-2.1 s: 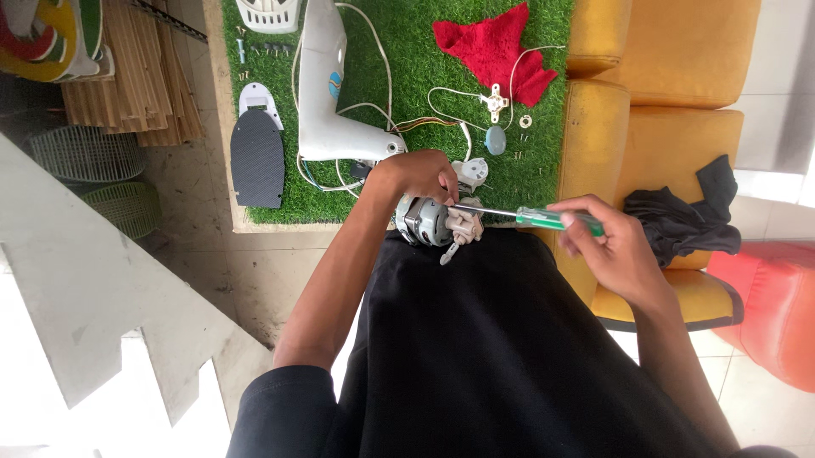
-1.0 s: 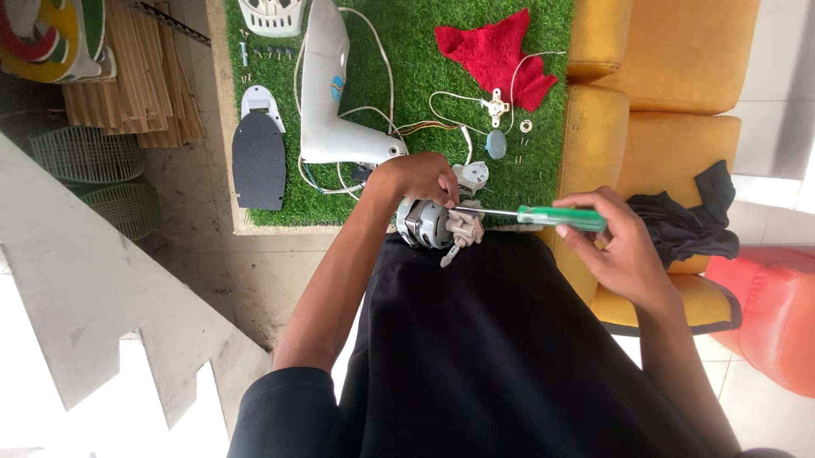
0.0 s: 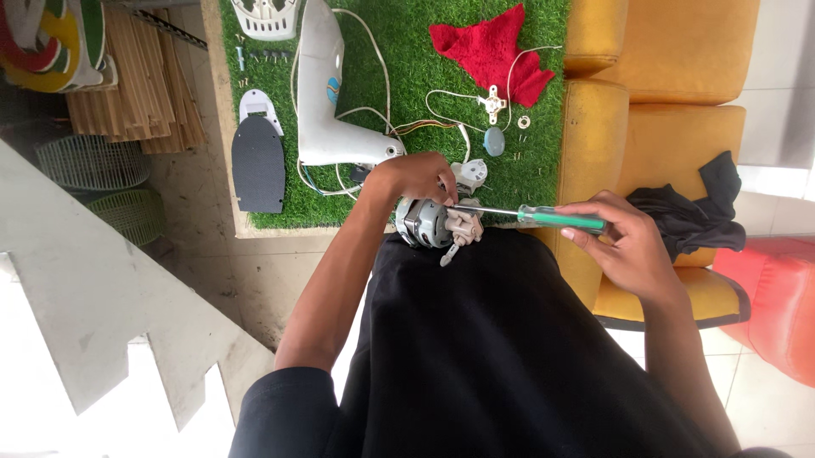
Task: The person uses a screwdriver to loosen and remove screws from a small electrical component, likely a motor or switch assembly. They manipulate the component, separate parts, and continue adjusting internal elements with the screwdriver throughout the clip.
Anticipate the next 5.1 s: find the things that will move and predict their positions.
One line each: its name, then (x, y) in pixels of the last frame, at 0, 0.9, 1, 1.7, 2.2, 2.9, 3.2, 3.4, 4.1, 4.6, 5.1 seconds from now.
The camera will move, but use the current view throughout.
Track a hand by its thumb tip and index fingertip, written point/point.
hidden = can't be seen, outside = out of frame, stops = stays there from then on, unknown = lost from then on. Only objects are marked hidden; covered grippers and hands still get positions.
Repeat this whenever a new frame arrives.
green-handled screwdriver: (530, 214) (680, 221) (675, 242) (640, 250) (637, 248) (625, 236) (526, 212) (476, 215) (476, 213) (493, 164) (443, 142)
grey metal fan motor: (424, 223) (426, 210) (426, 210) (426, 210) (426, 210) (426, 210) (422, 216) (421, 217) (427, 203) (435, 207) (425, 200)
white plastic gearbox with knob: (463, 226) (437, 216) (437, 216) (437, 216) (437, 216) (437, 216) (442, 220) (445, 217) (462, 205) (455, 169) (430, 152)
white plastic pivot bracket: (470, 174) (470, 174) (470, 174) (470, 174) (470, 174) (470, 174) (470, 174) (470, 174) (456, 164) (485, 184) (515, 204)
white L-shaped fan stand: (320, 116) (320, 116) (320, 116) (320, 116) (320, 116) (320, 116) (320, 116) (320, 116) (320, 116) (319, 107) (365, 108)
left hand: (442, 204)/(453, 200) (524, 148)/(535, 142) (534, 144)/(541, 138) (539, 153)/(541, 144) (543, 151)/(556, 138) (487, 132)/(501, 116) (439, 241)/(448, 186) (442, 238)/(439, 190) (434, 228)/(428, 182) (417, 183)/(429, 157) (389, 155)/(424, 163)
right hand: (563, 234)/(559, 209) (771, 206)/(735, 212) (756, 207)/(714, 218) (680, 216)/(651, 229) (672, 215)/(643, 228) (598, 216)/(597, 213) (508, 225)/(509, 198) (452, 228)/(466, 187) (447, 217)/(459, 176) (465, 196)/(450, 147) (418, 195)/(413, 130)

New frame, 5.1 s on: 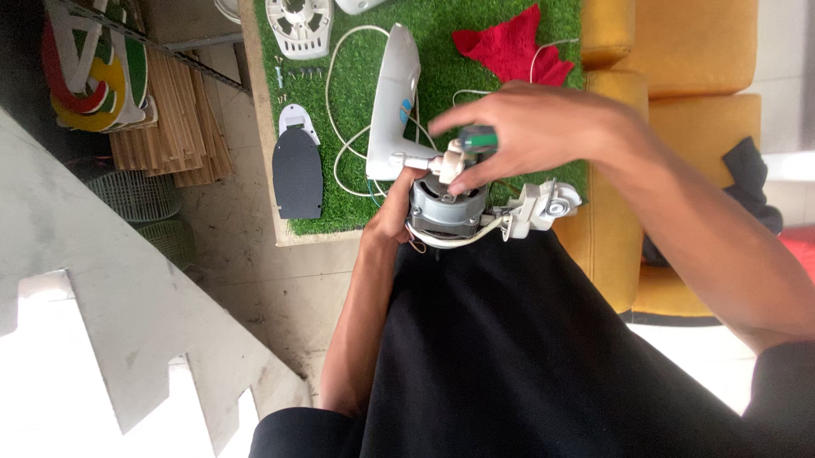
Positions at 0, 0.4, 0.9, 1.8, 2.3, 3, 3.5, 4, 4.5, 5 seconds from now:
green-handled screwdriver: (479, 140) (482, 125) (490, 123) (522, 119) (523, 117) (518, 116) (551, 155) (533, 198) (523, 208) (515, 203)
grey metal fan motor: (448, 211) (451, 203) (454, 205) (463, 198) (461, 194) (459, 199) (442, 200) (457, 208) (457, 209) (460, 201)
white plastic gearbox with knob: (452, 163) (456, 153) (464, 153) (481, 135) (482, 135) (476, 137) (429, 154) (453, 168) (455, 173) (453, 164)
white plastic pivot bracket: (540, 207) (542, 202) (545, 203) (548, 212) (541, 205) (544, 210) (534, 189) (525, 229) (517, 235) (511, 231)
white L-shaped fan stand: (390, 125) (402, 127) (403, 127) (402, 125) (402, 125) (402, 125) (402, 121) stops
left hand: (419, 164)/(450, 171) (424, 159)/(451, 171) (427, 157)/(454, 166) (441, 155)/(456, 167) (441, 153)/(457, 169) (439, 156)/(453, 166) (408, 176)/(435, 166) (428, 174)/(441, 170) (430, 182)/(444, 176) (454, 191)/(431, 167)
right hand: (460, 191)/(447, 133) (460, 181)/(449, 144) (466, 176)/(452, 145) (483, 123)/(469, 130) (483, 128)/(466, 123) (473, 124)/(463, 125) (511, 171)/(493, 169) (499, 217)/(488, 212) (493, 218)/(495, 221) (487, 211)/(494, 216)

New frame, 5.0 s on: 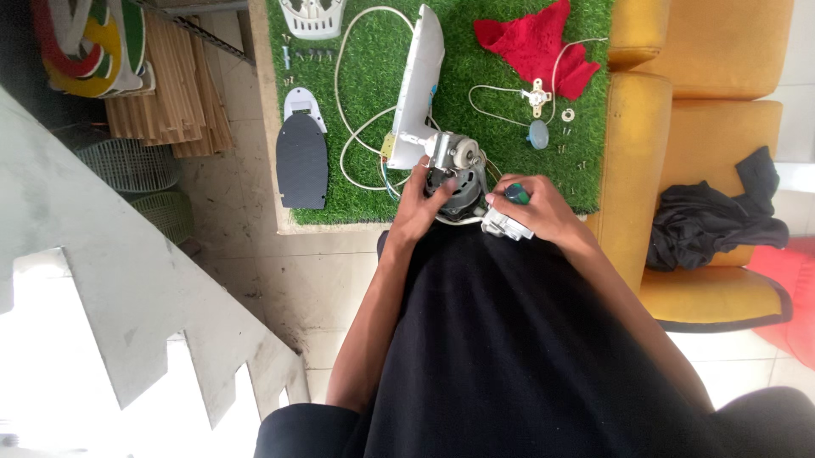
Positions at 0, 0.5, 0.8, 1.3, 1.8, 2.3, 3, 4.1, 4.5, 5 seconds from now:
green-handled screwdriver: (517, 196) (561, 188) (595, 164) (544, 200) (547, 201) (550, 195) (553, 177) (545, 181) (547, 175) (536, 173)
white plastic gearbox with knob: (452, 151) (445, 155) (444, 158) (442, 156) (443, 159) (442, 158) (444, 154) (440, 158) stops
left hand: (456, 180)/(432, 153) (461, 165)/(445, 151) (466, 173)/(442, 157) (461, 173)/(446, 158) (462, 176)/(445, 163) (462, 175)/(446, 158) (463, 170)/(447, 164) (463, 171)/(446, 152) stops
right hand: (488, 203)/(494, 208) (538, 174)/(526, 181) (628, 165)/(603, 158) (572, 214)/(559, 194) (581, 210)/(560, 193) (593, 198)/(564, 188) (585, 173)/(566, 177) (573, 207)/(548, 179) (568, 183)/(559, 164) (553, 189)/(557, 165)

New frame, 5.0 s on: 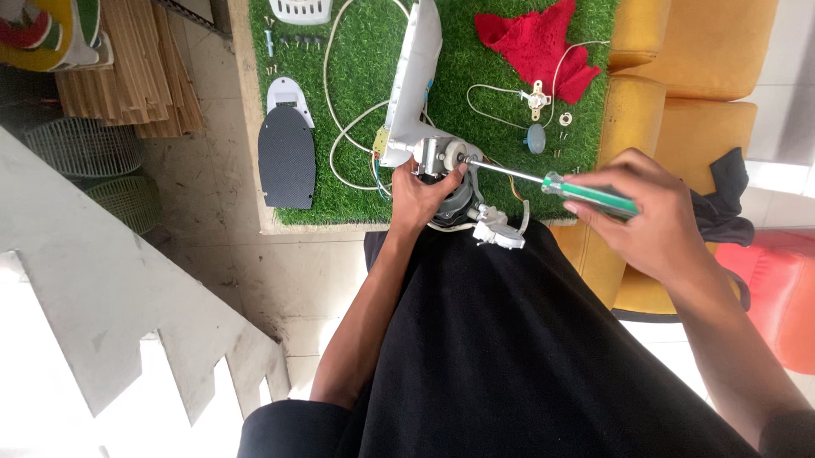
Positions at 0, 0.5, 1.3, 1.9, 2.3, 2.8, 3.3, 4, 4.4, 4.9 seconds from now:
green-handled screwdriver: (554, 184) (552, 187) (551, 186) (552, 190) (544, 207) (537, 201) (552, 185) (547, 195) (545, 197) (541, 199)
white plastic pivot bracket: (498, 230) (494, 226) (494, 220) (492, 219) (490, 226) (485, 226) (499, 219) (499, 225) (505, 214) (513, 213)
white L-shaped fan stand: (407, 100) (407, 100) (407, 100) (411, 89) (418, 90) (429, 92) (432, 94) (436, 104) (443, 103) (443, 103)
left hand: (462, 170)/(448, 155) (461, 166)/(448, 153) (459, 164)/(445, 147) (459, 163)/(447, 147) (458, 169)/(440, 150) (455, 161)/(441, 150) (462, 160)/(445, 147) (455, 170)/(438, 159) (463, 168)/(448, 136) (464, 175)/(450, 133)
right hand: (571, 203)/(576, 177) (583, 196)/(576, 176) (575, 198)/(574, 183) (584, 196)/(576, 184) (578, 205)/(561, 207) (567, 205)/(551, 207) (572, 201)/(566, 183) (574, 206)/(564, 193) (574, 198)/(556, 195) (563, 210)/(554, 196)

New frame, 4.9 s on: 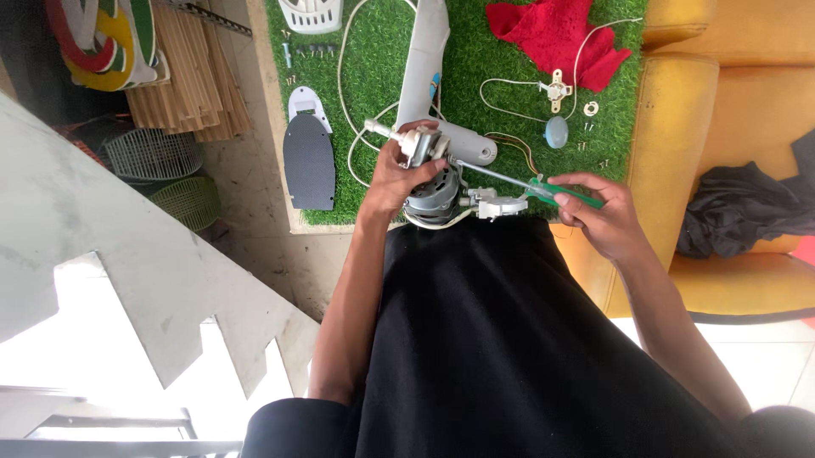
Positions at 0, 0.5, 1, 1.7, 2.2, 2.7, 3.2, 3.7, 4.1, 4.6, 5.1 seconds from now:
right hand: (558, 199)/(550, 184) (555, 199)/(545, 187) (556, 197)/(546, 184) (546, 200)/(542, 180) (542, 206)/(541, 180) (545, 205)/(543, 178) (545, 198)/(545, 173) (544, 201)/(546, 176) (539, 204)/(541, 180) (537, 202)/(534, 181) (533, 201)/(537, 187)

